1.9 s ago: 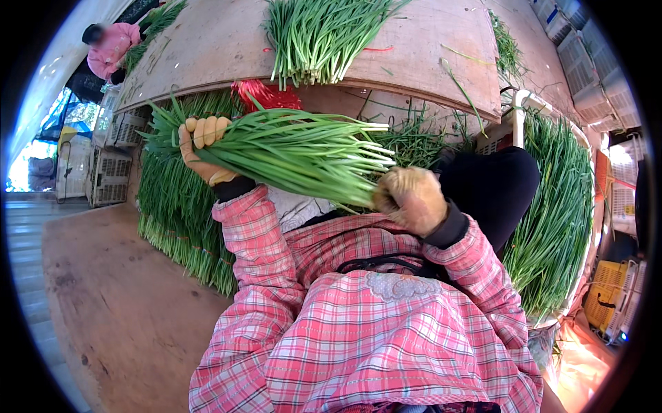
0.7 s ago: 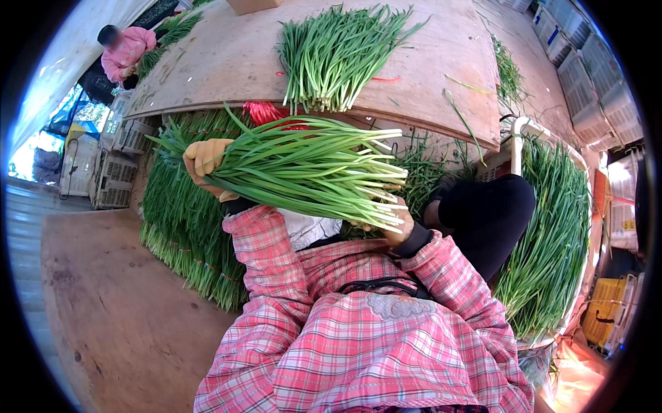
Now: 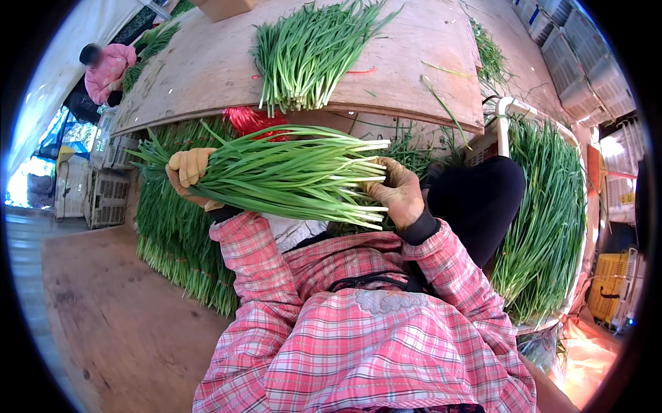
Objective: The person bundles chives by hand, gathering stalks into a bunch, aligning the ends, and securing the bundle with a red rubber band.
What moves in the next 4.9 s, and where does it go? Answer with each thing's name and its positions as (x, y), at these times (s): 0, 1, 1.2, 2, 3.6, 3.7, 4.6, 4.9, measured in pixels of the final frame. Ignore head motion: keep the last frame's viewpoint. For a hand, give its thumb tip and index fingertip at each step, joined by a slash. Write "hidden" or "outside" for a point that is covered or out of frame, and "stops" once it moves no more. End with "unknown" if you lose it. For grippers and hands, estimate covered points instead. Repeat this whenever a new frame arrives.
bunch of green chives: (274, 173) (284, 176) (292, 175) (262, 211) (267, 201) (264, 202) (256, 199) (271, 145)
left hand: (172, 164)/(179, 180) (186, 156)/(195, 173) (192, 160)/(200, 180) (139, 213)/(150, 219) (148, 195)/(158, 200) (148, 194)/(158, 198) (135, 178)/(146, 186) (209, 74)/(239, 78)
right hand: (363, 186)/(363, 166) (382, 186)/(378, 180) (408, 169)/(401, 175) (409, 197)/(413, 189) (349, 220)/(343, 207) (344, 218)/(340, 207) (393, 198)/(391, 195) (367, 226)/(373, 123)

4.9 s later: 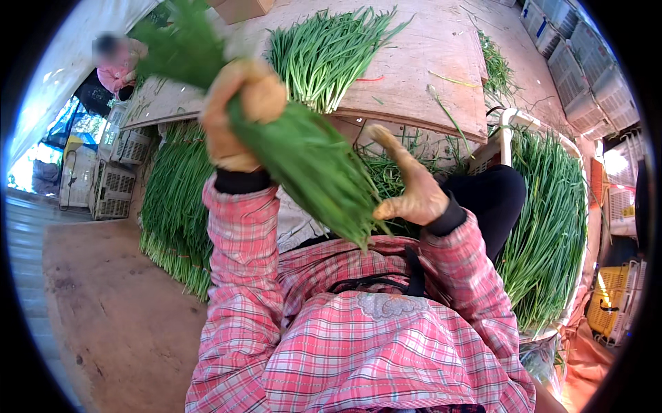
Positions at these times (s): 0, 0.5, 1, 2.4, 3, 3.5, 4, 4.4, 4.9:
bunch of green chives: (284, 139) (409, 163) (448, 151) (519, 183) (405, 143) (400, 143) (402, 133) (378, 116) (400, 167)
left hand: (231, 69)/(259, 75) (437, 53)/(435, 62) (375, 184)/(381, 178) (362, 194)/(355, 188) (398, 188)/(406, 184) (376, 176)/(395, 184) (386, 214)/(393, 196) (339, 211)/(346, 195) (310, 194)/(323, 163)
right hand: (371, 225)/(381, 127) (430, 156)/(389, 140) (478, 148)/(435, 118) (555, 189)/(533, 131) (422, 134)/(400, 136) (409, 180)/(408, 166) (410, 164)/(409, 157) (502, 143)/(497, 135) (486, 147)/(484, 141)

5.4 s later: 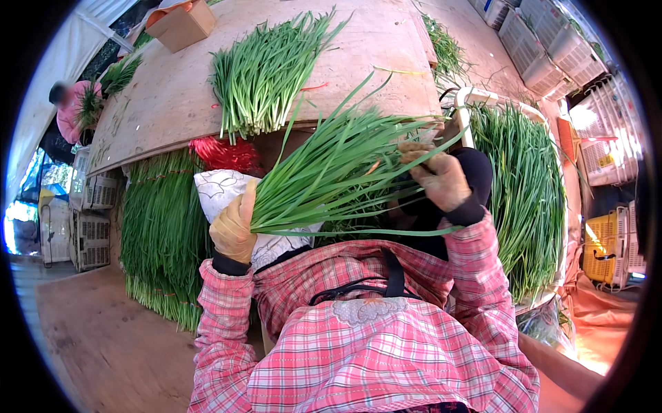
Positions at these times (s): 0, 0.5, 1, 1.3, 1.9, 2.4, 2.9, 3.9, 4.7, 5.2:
bunch of green chives: (331, 170) (326, 165) (324, 157) (327, 157) (337, 154) (302, 153) (297, 154) (287, 137) (253, 136) (266, 152)
left hand: (248, 207)/(253, 182) (254, 209)/(252, 180) (263, 209)/(255, 179) (270, 207)/(261, 179) (284, 210)/(275, 181) (287, 238)/(289, 226) (295, 246)/(299, 229) (278, 249)/(288, 230) (255, 262)/(272, 216) (263, 274)/(282, 230)
right hand: (412, 167)/(403, 157) (382, 183)/(375, 170) (328, 188)/(330, 181) (322, 184)/(325, 186) (337, 185)/(335, 179) (446, 159)/(436, 162) (327, 215)/(328, 213) (418, 145)/(417, 143) (344, 158)/(337, 149) (350, 107)/(346, 108)

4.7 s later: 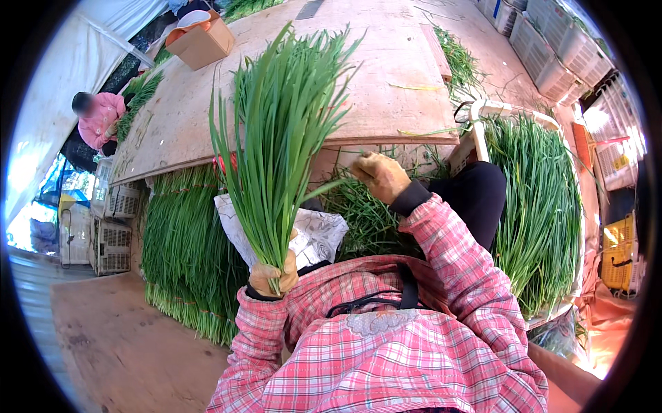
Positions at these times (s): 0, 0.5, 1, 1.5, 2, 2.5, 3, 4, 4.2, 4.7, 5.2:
bunch of green chives: (274, 155) (288, 170) (284, 175) (286, 178) (280, 182) (416, 112) (276, 90) (285, 95) (285, 93) hidden hidden
left hand: (276, 275)/(293, 231) (284, 286)/(303, 245) (280, 288)/(298, 255) (280, 290)/(298, 250) (283, 295)/(298, 264) (374, 200)/(355, 139) (283, 107)/(286, 114) (291, 126)/(256, 110) (294, 127)/(257, 107) (281, 109)/(255, 105) (391, 176)/(414, 169)
right hand: (363, 175)/(355, 167) (366, 126)/(363, 127) (434, 136)/(433, 127) (366, 192)/(358, 180) (379, 257)/(376, 242) (404, 165)/(398, 135) (292, 99)/(301, 107) (326, 119)/(328, 117) (301, 133)/(301, 122) (437, 137)/(434, 132) (533, 224)/(533, 220)

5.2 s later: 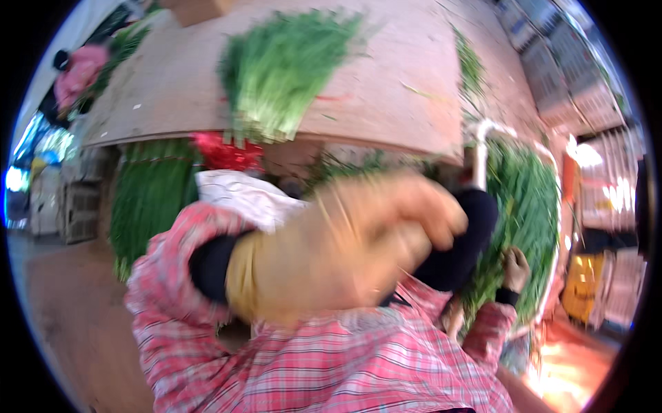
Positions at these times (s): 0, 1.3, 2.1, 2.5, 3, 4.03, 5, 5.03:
bunch of green chives: hidden (499, 263) (516, 266) (508, 260) (509, 261) (509, 273) (575, 236) (552, 212)
left hand: (414, 243)/(436, 233) (445, 264)/(460, 252) (477, 284)/(504, 286) (465, 295)/(470, 286) (465, 294)/(473, 286) (476, 295)/(488, 294) (490, 249)/(508, 216) (479, 230)/(496, 200)
right hand: (510, 249)/(510, 245) (473, 294)/(493, 293) (499, 300)/(501, 295) (481, 297)/(491, 290) (474, 298)/(488, 285) (477, 300)/(488, 294) (535, 279)/(539, 262) (514, 271)/(519, 252)

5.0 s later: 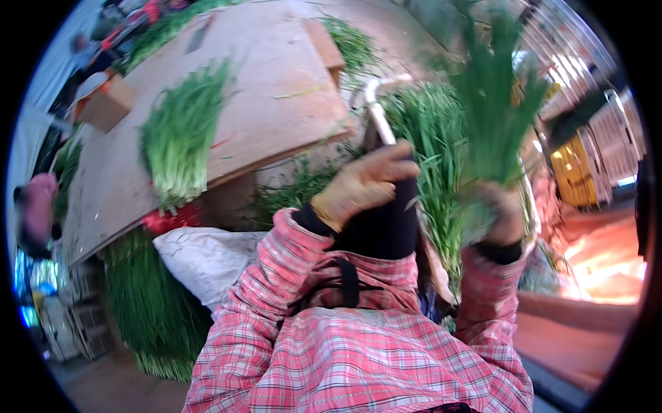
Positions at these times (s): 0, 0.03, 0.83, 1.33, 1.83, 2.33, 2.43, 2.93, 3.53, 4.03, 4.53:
bunch of green chives: (494, 124) (449, 119) (214, 114) (267, 60) (137, 222) (159, 249) (157, 249) (159, 254) (175, 248) (176, 245) (180, 256)
left hand: (395, 192)/(409, 152) (366, 181)/(385, 145) (250, 135)/(248, 107) (272, 91)/(258, 72) (76, 204)/(93, 215) (88, 243)/(105, 259) (94, 237)/(110, 253) (98, 253)/(112, 267) (116, 245)/(132, 254) (122, 245)/(138, 254) (118, 263)/(134, 273)
right hand: (475, 193)/(471, 174) (442, 198)/(438, 178) (258, 185)/(258, 141) (264, 100)/(250, 92) (265, 226)/(255, 210) (243, 260)/(208, 198) (235, 266)/(205, 217) (296, 205)/(295, 178) (272, 214)/(263, 205) (239, 226)/(238, 206) (284, 217)/(287, 175)

